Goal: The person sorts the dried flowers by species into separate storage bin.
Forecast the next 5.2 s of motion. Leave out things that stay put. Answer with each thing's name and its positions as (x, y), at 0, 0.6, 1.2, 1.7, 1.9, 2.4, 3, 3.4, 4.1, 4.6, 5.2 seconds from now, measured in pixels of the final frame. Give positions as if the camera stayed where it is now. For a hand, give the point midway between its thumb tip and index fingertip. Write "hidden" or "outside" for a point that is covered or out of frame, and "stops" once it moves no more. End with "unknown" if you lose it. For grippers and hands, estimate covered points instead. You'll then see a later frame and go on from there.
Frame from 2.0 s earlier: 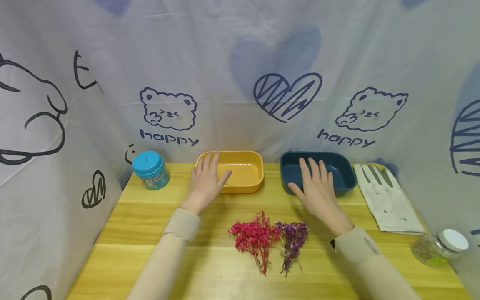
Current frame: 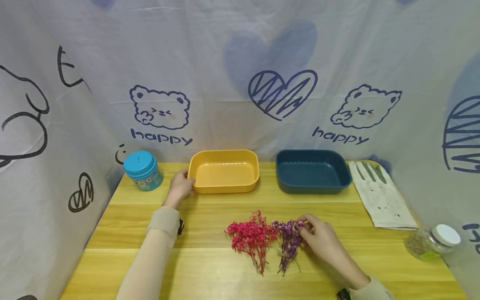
purple dried flower sprig: (293, 231) (295, 224) (275, 190) (259, 171) (253, 167) (228, 160) (214, 160) (212, 164) (210, 168) stops
right hand: (294, 222) (293, 211) (273, 177) (258, 158) (253, 154) (231, 148) (219, 149) (215, 154) (217, 154) (233, 149) (256, 159)

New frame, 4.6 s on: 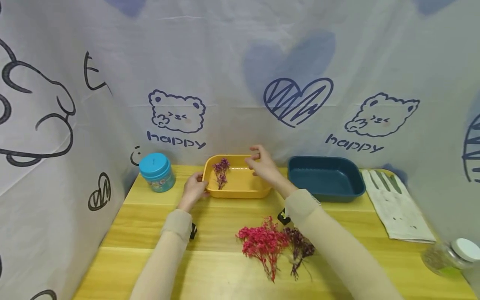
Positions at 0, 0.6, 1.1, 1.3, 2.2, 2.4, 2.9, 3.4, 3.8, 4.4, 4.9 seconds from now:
purple dried flower sprig: (295, 240) (295, 240) (295, 240) (295, 240) (291, 236) (294, 234) (298, 229) (306, 218) (300, 206) (281, 182) (271, 173)
right hand: (246, 153) (269, 164) (285, 191) (285, 203) (284, 233) (286, 230) (291, 223) (296, 210) (291, 200) (273, 178) (264, 168)

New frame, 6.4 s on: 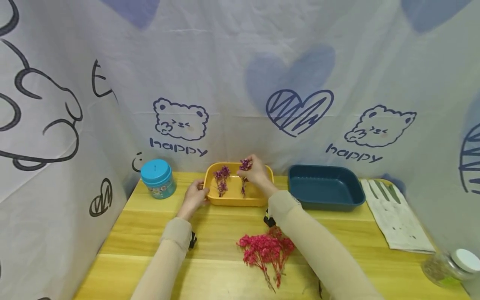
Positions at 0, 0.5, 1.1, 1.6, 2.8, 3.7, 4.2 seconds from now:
purple dried flower sprig: (245, 172) (241, 172) (240, 180) stops
right hand: (240, 167) (237, 168) (234, 168) (239, 164) (291, 185) (304, 227) (305, 245)

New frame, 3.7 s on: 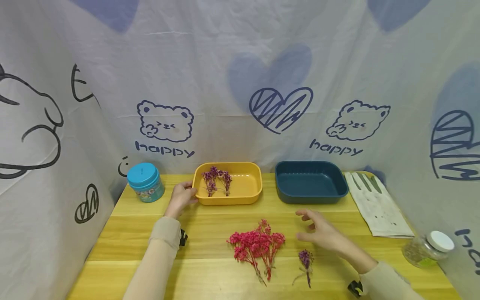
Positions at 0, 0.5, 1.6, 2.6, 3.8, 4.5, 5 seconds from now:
small purple dried flower sprig: (305, 260) (306, 264) (306, 254) (292, 218) (263, 176) (253, 174) (247, 178)
right hand: (291, 221) (292, 238) (295, 250) (279, 213) (255, 173) (247, 171) (241, 174)

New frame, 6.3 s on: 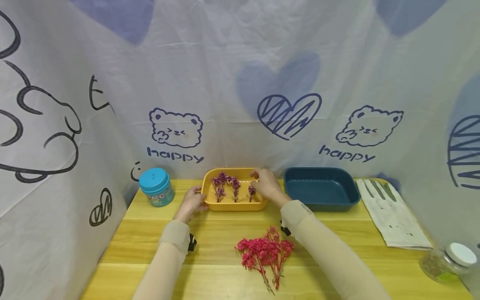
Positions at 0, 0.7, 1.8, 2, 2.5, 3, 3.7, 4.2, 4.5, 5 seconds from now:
red dried flower sprig: (285, 250) (285, 250) (285, 250) (285, 250) (285, 250) (285, 250) (288, 247) (290, 245) (292, 243) (294, 232)
left hand: (204, 189) (202, 183) (218, 165) (223, 163) (243, 166) (286, 207) (290, 248) (292, 242) (294, 231) (295, 216)
right hand: (249, 178) (271, 164) (348, 173) (353, 179) (350, 187) (347, 192) stops

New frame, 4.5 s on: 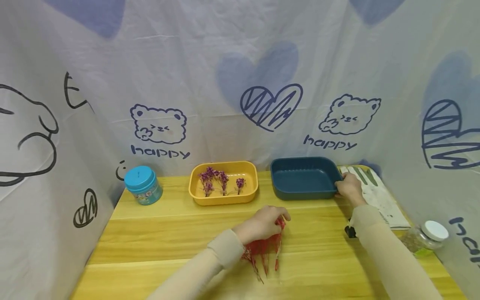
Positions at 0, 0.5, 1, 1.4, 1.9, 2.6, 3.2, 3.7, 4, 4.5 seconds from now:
red dried flower sprig: (279, 232) (280, 221) (276, 199) (271, 184) (277, 176) (287, 170) (285, 178) stops
left hand: (281, 221) (281, 206) (274, 188) (268, 175) (273, 167) (281, 162) (279, 162) (274, 159) (270, 157) (271, 176)

